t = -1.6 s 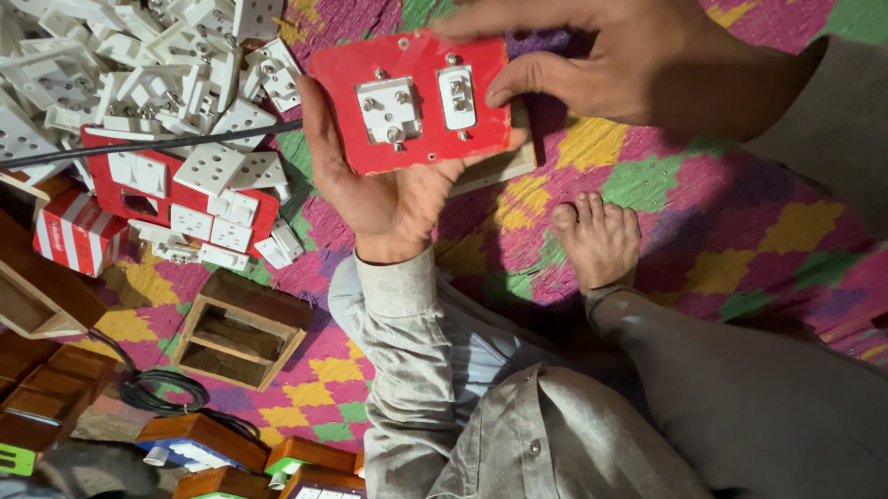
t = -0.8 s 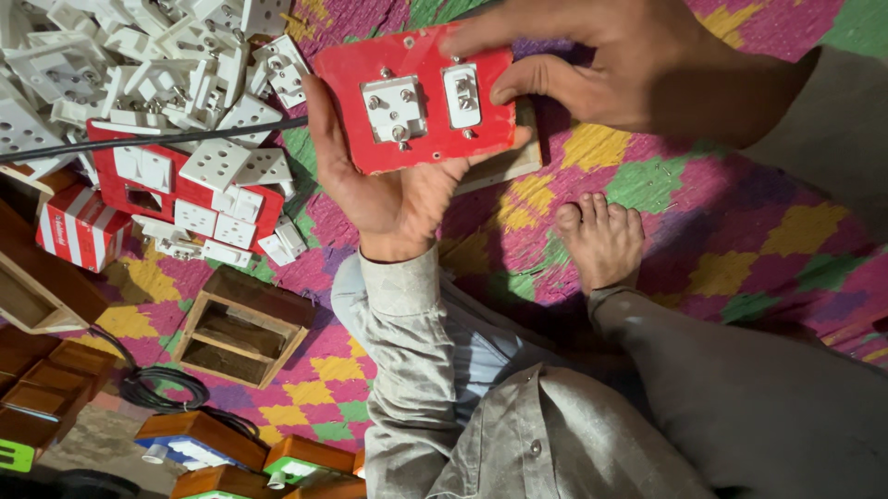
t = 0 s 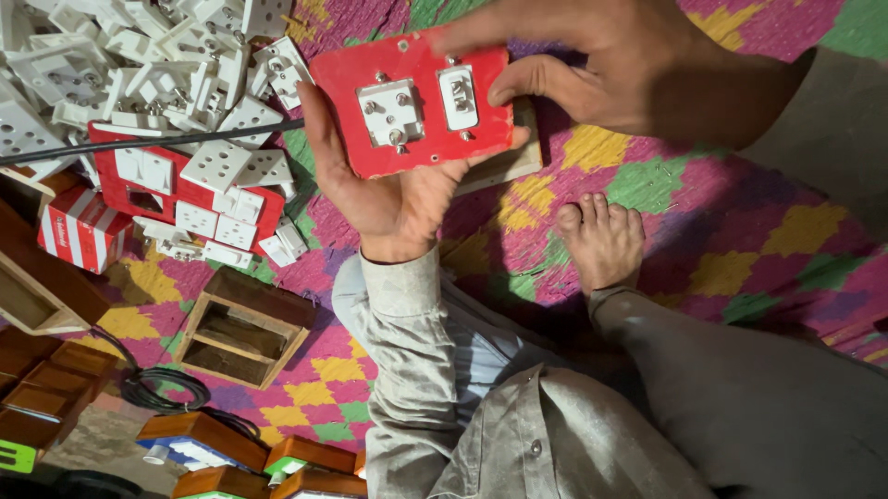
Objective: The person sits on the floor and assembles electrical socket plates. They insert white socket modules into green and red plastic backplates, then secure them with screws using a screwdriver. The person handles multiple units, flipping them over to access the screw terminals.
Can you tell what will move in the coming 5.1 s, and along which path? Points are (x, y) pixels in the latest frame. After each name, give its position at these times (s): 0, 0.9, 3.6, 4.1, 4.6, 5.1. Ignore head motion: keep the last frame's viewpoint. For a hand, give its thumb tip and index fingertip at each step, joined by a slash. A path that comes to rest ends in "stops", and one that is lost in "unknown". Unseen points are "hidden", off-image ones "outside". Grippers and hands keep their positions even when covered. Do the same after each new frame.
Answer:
red plate with white socket and switch: (412, 103) (402, 72) hidden hidden hidden (377, 172)
black phone in orange case: hidden hidden (508, 262) (501, 264) (481, 293) (481, 293)
left hand: (296, 97)/(413, 38) (289, 93)/(385, 1) unknown
right hand: (502, 90)/(471, 45) (571, 209)/(595, 193) (564, 250)/(514, 225) (565, 283)/(509, 231) (505, 302)/(483, 291) (445, 239)/(383, 145)

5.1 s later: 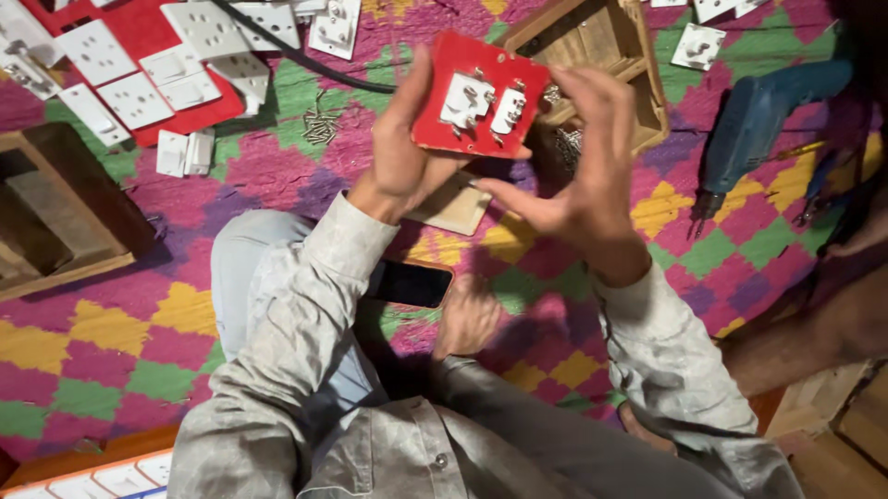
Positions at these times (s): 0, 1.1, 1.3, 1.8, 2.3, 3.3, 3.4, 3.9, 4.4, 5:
red plate with white socket and switch: (480, 100) (526, 145) (514, 154) (483, 171) (487, 171) (555, 215) (564, 212) (513, 149) (512, 165) (516, 172)
small wooden switch box: (451, 204) (451, 204) (451, 204) (451, 204) (465, 185) (495, 219) (503, 211) (461, 157) (467, 167) (473, 175)
left hand: (408, 49)/(503, 45) (486, 86)/(498, 94) (478, 127)/(475, 106) (431, 131)/(442, 130) (431, 134)/(437, 134) (514, 149)/(511, 132) (516, 128)/(511, 102) (441, 119)/(439, 85) (430, 136)/(429, 114) (424, 150)/(429, 103)
right hand: (481, 180)/(559, 72) (561, 163)/(558, 145) (532, 179)/(540, 152) (509, 200)/(524, 160) (504, 201)/(513, 166) (499, 180)/(497, 158) (508, 164)/(503, 147) (482, 169)/(476, 178) (475, 183)/(486, 183) (466, 207)/(484, 132)

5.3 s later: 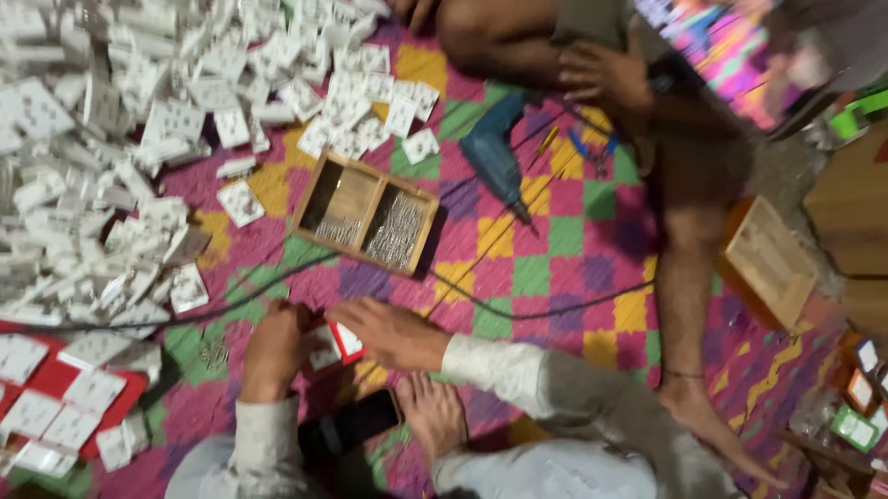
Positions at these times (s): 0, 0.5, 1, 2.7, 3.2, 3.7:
red plate with white socket and switch: (333, 342) (361, 347) (359, 345) (560, 260) (561, 243) (561, 243)
small wooden switch box: (334, 352) (362, 357) (360, 353) (541, 254) (544, 244) (544, 244)
left hand: (321, 348)/(309, 325) (316, 302)/(292, 295) (298, 295)/(274, 300) unknown
right hand: (367, 359)/(327, 316) (382, 346)/(355, 316) (384, 367)/(359, 318) (500, 301)/(508, 269) (412, 429)/(379, 388) (381, 410)/(379, 385)

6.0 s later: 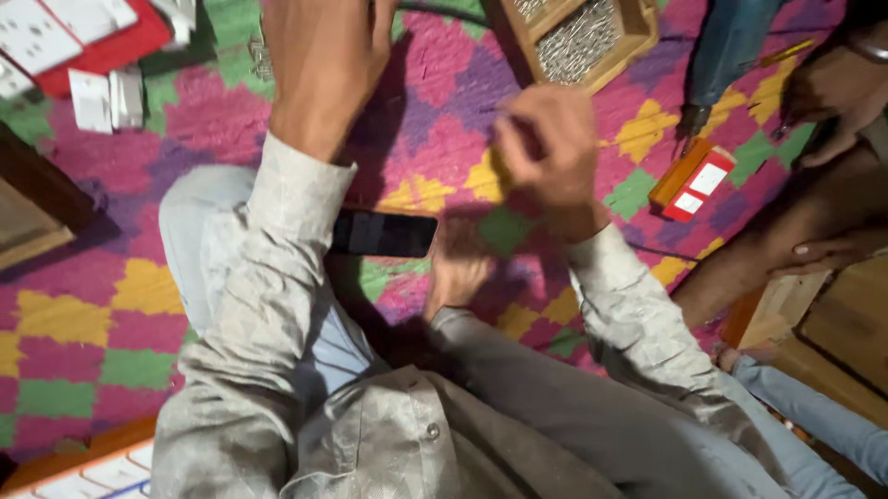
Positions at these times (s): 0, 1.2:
left hand: (389, 2)/outside outside
right hand: (497, 127)/(510, 107) (450, 108)/(448, 133)

